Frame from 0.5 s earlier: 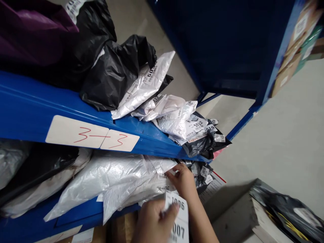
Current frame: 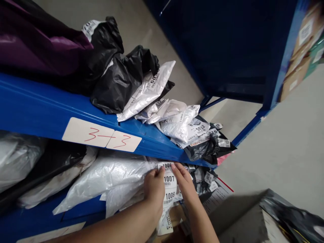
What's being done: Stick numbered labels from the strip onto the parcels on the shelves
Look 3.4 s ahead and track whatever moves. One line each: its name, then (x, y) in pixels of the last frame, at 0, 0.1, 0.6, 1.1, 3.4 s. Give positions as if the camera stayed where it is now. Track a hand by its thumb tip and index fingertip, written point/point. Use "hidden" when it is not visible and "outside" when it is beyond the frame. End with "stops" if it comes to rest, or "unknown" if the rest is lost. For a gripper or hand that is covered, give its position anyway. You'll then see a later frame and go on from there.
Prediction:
strip of numbered labels: (168, 192) (169, 194) (171, 209) (133, 205) (47, 213)
left hand: (163, 168)/(166, 174) (159, 168)/(163, 176) (164, 172)/(165, 178) (140, 172)/(138, 177) (48, 178)/(53, 180)
right hand: (173, 167)/(168, 165) (166, 165)/(165, 165) (163, 167)/(165, 165) (157, 172)/(149, 168) (53, 174)/(47, 172)

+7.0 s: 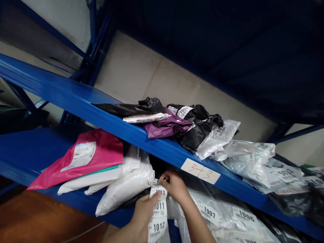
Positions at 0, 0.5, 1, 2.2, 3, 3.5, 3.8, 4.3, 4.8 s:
strip of numbered labels: (158, 216) (150, 210) (140, 204) (120, 210) (121, 201) (127, 201) (128, 207) (93, 204) (95, 211)
bulky white plastic parcel: (127, 189) (127, 189) (127, 189) (135, 182) (125, 184) stops
right hand: (161, 180)/(159, 181) (161, 177)/(158, 173) (144, 176)/(145, 172) (141, 196)/(141, 201) (130, 166)/(130, 170) (134, 162)/(132, 164) (134, 167)/(132, 165) (120, 174)/(108, 179) (109, 179)/(109, 179)

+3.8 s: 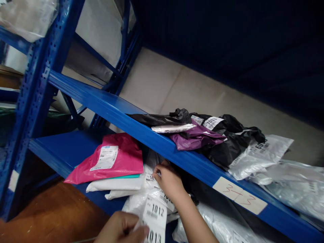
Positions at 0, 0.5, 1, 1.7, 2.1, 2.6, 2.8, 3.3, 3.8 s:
strip of numbered labels: (154, 219) (121, 209) (123, 216) (112, 218) (119, 215) (126, 216) (126, 221) (117, 220) (137, 209)
pink plastic mailer: (110, 159) (110, 159) (110, 159) (110, 159) (110, 159) (110, 159) (110, 159) (110, 159) (109, 153)
left hand: (149, 231)/outside (127, 188)/(123, 196) (129, 190)/(125, 199) (132, 177)/(122, 188) (135, 180)/(135, 175) (137, 179)/(127, 190) (137, 199)/(132, 210) (123, 198)/(124, 209) (117, 163)/(119, 165)
right hand: (155, 175)/(154, 174) (145, 181)/(134, 185) (133, 185)/(135, 186) (133, 178)/(132, 178) (134, 178)/(134, 178) (138, 177)/(135, 177) (135, 179)/(133, 178) (132, 189)/(132, 176) (150, 182)/(147, 178)

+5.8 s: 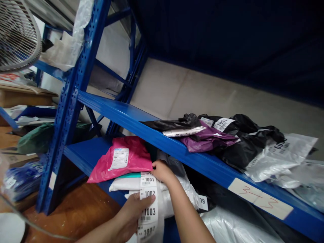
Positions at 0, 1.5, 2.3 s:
strip of numbered labels: (149, 206) (140, 212) (130, 213)
left hand: (158, 194)/(157, 197) (140, 204)/(145, 205) (136, 187)/(140, 187)
right hand: (151, 172)/(148, 173) (153, 171)/(147, 165) (142, 175)/(140, 180)

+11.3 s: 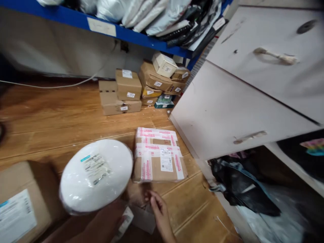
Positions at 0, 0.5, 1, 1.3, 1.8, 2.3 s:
strip of numbered labels: hidden (97, 240) outside outside outside outside

